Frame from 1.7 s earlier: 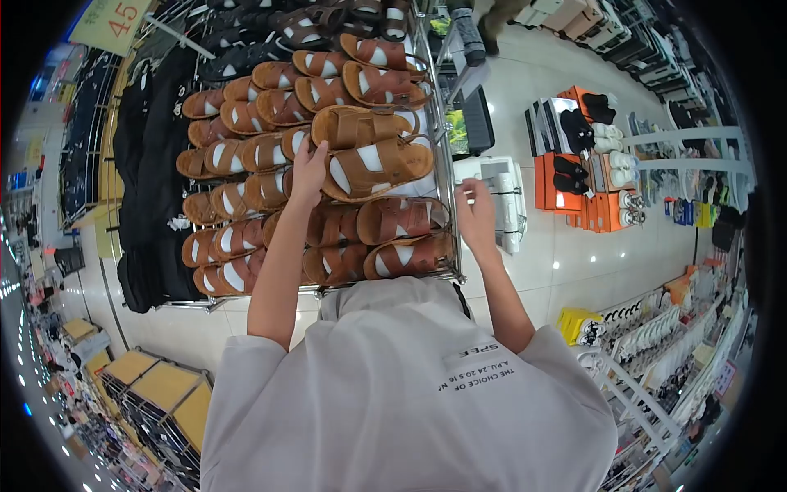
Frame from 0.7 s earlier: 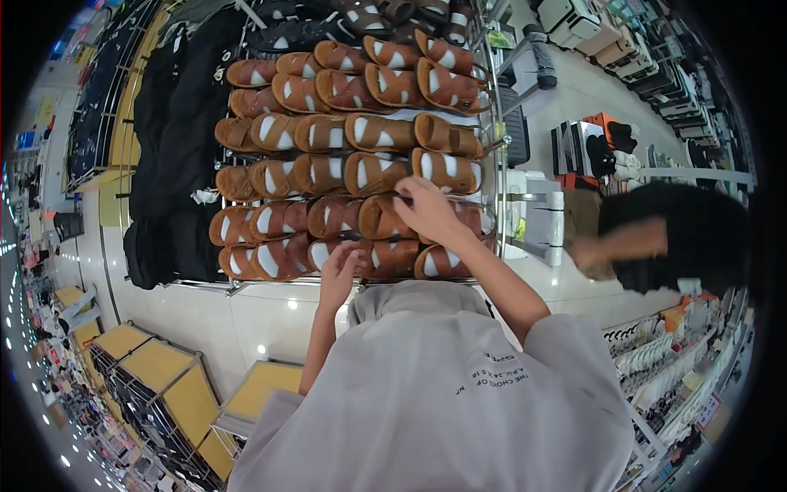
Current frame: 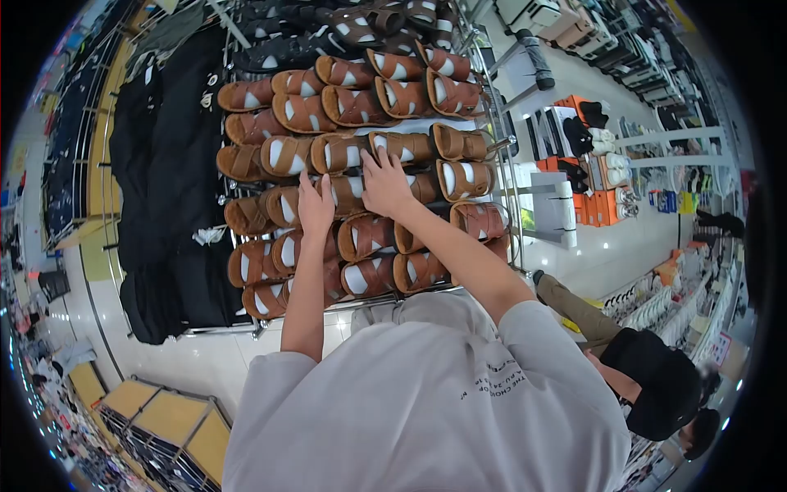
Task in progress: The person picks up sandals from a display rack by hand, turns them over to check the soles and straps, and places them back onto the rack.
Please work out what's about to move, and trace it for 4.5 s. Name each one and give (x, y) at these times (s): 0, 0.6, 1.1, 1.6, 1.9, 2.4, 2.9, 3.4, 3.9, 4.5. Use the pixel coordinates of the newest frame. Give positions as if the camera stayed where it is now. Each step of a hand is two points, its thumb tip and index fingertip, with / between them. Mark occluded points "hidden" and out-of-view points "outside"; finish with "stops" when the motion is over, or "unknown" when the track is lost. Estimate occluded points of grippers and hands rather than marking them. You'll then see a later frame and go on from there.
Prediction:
pair of tan wide-strap sandals: (339, 173) (303, 172) (294, 263) (438, 343) (504, 361) (563, 416) (546, 440) (523, 459) (529, 436) (491, 384)
left hand: (324, 178)/(303, 172) (257, 181)/(245, 181) (227, 285)/(235, 272) (362, 330)/(362, 312) (439, 353)/(428, 337) (549, 421)/(563, 420) (519, 437)/(524, 432) (516, 466)/(525, 474) (519, 442)/(525, 445) (486, 426)/(476, 402)
right hand: (367, 191)/(371, 162) (375, 188)/(380, 159) (374, 176)/(359, 180) (511, 348)/(502, 317) (562, 391)/(578, 392) (543, 460)/(542, 468) (524, 485)/(521, 491) (512, 486)/(509, 490) (520, 468)/(519, 478) (550, 367)/(540, 352)

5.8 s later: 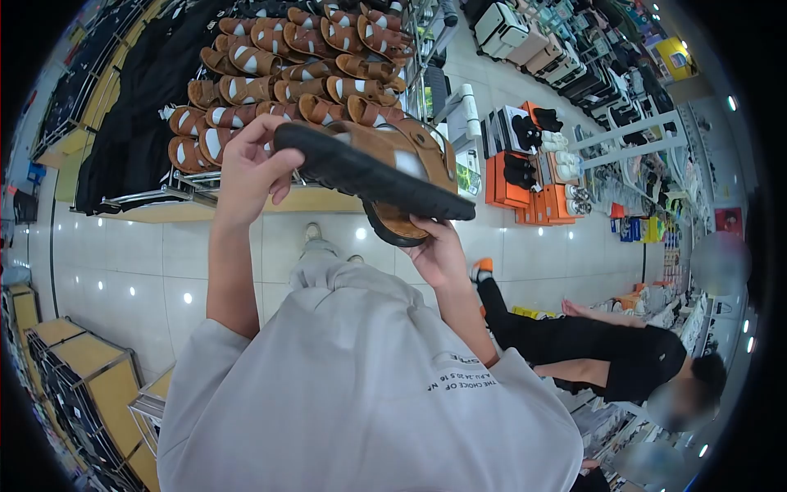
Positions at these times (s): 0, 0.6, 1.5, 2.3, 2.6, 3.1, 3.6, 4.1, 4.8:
pair of tan wide-strap sandals: (381, 175) (363, 170) (365, 211) (296, 137) (269, 105) (231, 115) (222, 111) (224, 85) (277, 62)
pair of tan cross-strap sandals: (303, 81) (303, 81) (303, 81) (303, 81) (303, 81) (304, 79) (310, 90) (322, 81) (336, 65)
left hand: (296, 152)/(293, 137) (316, 55)/(312, 82) (277, 190)/(310, 190) (249, 120)/(257, 114) (222, 90)/(231, 88) (184, 121)/(184, 121) (183, 115)/(183, 118) (185, 79)/(184, 84) (259, 46)/(256, 47)
right hand: (415, 217)/(414, 197) (390, 253)/(397, 224) (425, 221)/(427, 195) (348, 119)/(341, 112) (312, 74)/(306, 72) (317, 71)/(332, 66) (316, 73)/(318, 80) (339, 66)/(337, 71) (357, 50)/(353, 57)

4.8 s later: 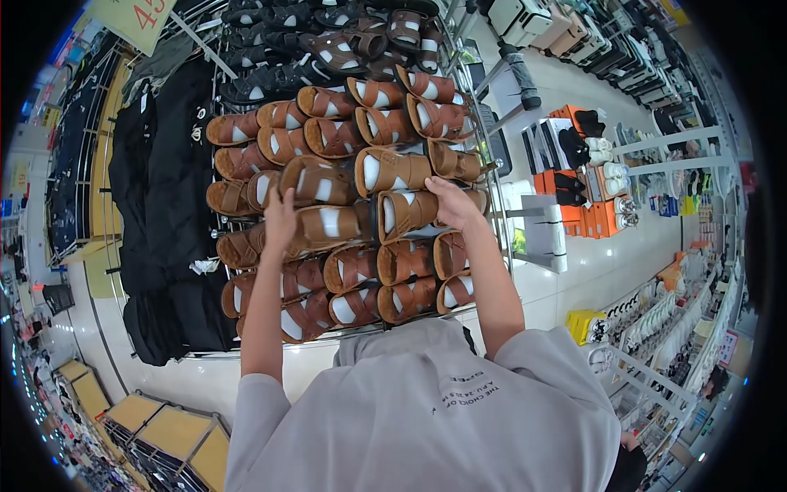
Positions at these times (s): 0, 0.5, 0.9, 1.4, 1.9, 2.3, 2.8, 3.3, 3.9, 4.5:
pair of tan wide-strap sandals: (460, 180) (460, 180) (460, 180) (433, 181) (465, 190) (447, 190) stops
pair of tan cross-strap sandals: (400, 192) (380, 201) (380, 198) (381, 195) (386, 195) (381, 196) (374, 191) stops
pair of reddish-brown sandals: (437, 105) (437, 105) (437, 105) (437, 105) (437, 105) (437, 105) (428, 106) (420, 118) (421, 369) (474, 459)
left hand: (289, 191)/(283, 185) (304, 200)/(292, 192) (308, 212)/(295, 210) (371, 199)/(347, 179) (354, 198)/(356, 178) (374, 201)/(356, 182) (353, 293)/(336, 274) (315, 287)/(318, 274) (350, 381)/(374, 348) outside/(427, 461)
right hand: (427, 179)/(419, 177) (404, 187)/(398, 186) (435, 184)/(434, 179) (439, 173)/(447, 173) (478, 179)/(470, 183) (463, 171)/(470, 170) (440, 96)/(438, 97) (459, 129)/(441, 122) (480, 350)/(448, 352) (521, 440)/(499, 448)

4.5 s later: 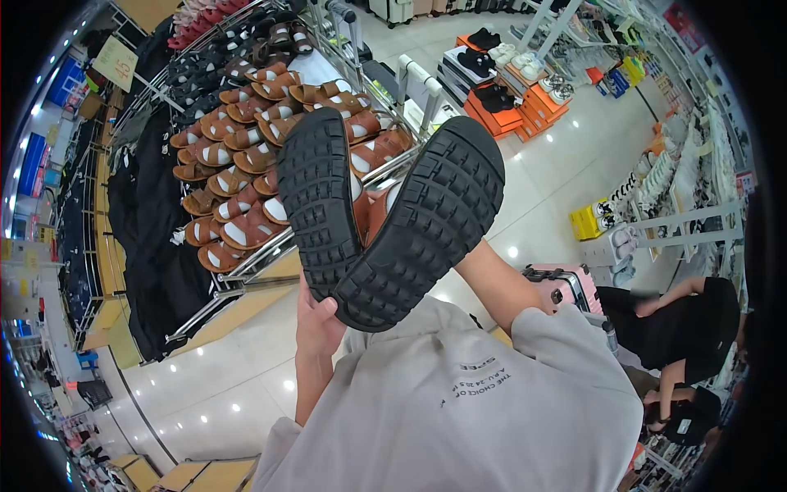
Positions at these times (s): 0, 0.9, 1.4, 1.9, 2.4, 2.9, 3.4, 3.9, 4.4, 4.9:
pair of reddish-brown sandals: (379, 219) (195, 364) (177, 386) (181, 389) (177, 389) (203, 337) (305, 207) (314, 164) (257, 120) (231, 119)
left hand: (334, 300)/(326, 251) (213, 414)/(183, 381) (203, 438)/(173, 397) (203, 449)/(185, 407) (210, 462)/(184, 416) (226, 416)/(187, 379) (333, 315)/(302, 285) (336, 252)/(290, 208) (257, 187)/(238, 157) (199, 184)/(231, 157)
right hand: (423, 166)/(383, 171) (288, 334)/(240, 321) (200, 404)/(189, 375) (206, 396)/(199, 385) (202, 404)/(193, 387) (229, 353)/(233, 315) (335, 238)/(355, 180) (330, 211)/(334, 153) (258, 170)/(237, 134) (258, 81)/(276, 59)

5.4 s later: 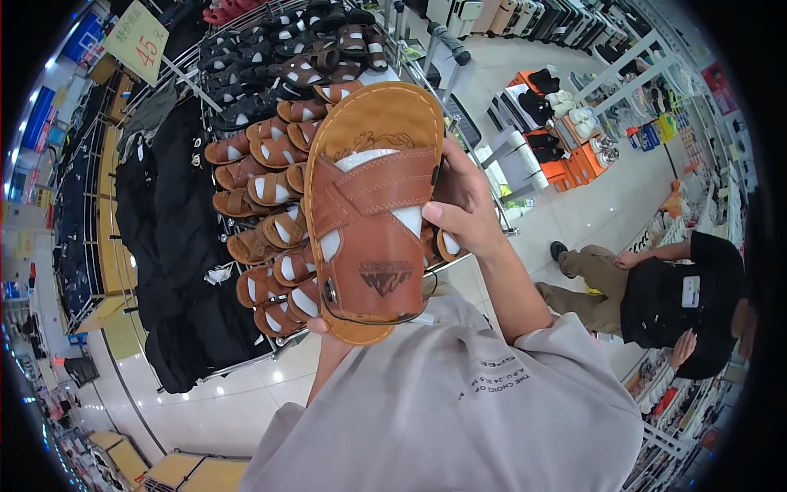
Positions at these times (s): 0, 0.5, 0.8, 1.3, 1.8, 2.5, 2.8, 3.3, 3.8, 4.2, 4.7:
pair of reddish-brown sandals: (373, 215) (365, 213) (341, 213) (342, 220) (355, 221) (339, 221) (364, 226) (361, 235) (363, 242) (368, 255) (363, 254)
left hand: (313, 288)/(348, 245) (305, 297)/(344, 252) (305, 294)/(338, 249) (342, 302)/(318, 249) (372, 308)/(346, 258) (303, 303)/(332, 270) (333, 318)/(359, 284) (342, 312)/(352, 286) (316, 303)/(332, 273) (281, 306)/(300, 270) unknown
right hand: (420, 208)/(412, 135) (408, 164)/(394, 140) (405, 186)/(413, 158) (357, 234)/(354, 221) (373, 223)/(369, 216) (430, 225)/(422, 212) (422, 232)/(390, 216) (400, 244)/(396, 220) (405, 254)/(396, 224) (416, 256)/(398, 234) (394, 241)/(389, 228)

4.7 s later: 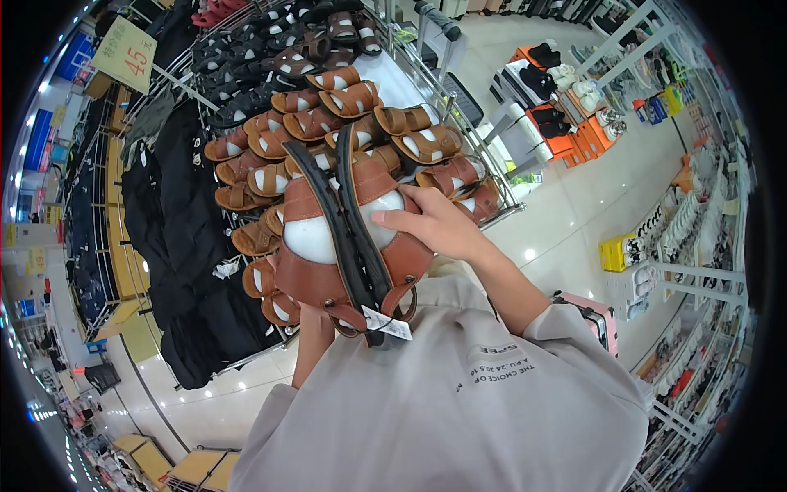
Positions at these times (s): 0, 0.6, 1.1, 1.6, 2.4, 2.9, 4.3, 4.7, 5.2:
pair of reddish-brown sandals: (352, 234) (354, 240) (350, 243) (351, 245) (352, 246) hidden (293, 250) (290, 255) (304, 241)
right hand: (381, 217)/(379, 206) (384, 221)/(383, 196) (378, 220)/(383, 197) (379, 227)/(387, 207) (382, 221)/(390, 205) (390, 267)/(382, 250) (356, 290)/(353, 258) (341, 288)/(332, 267) (346, 233)/(346, 228)

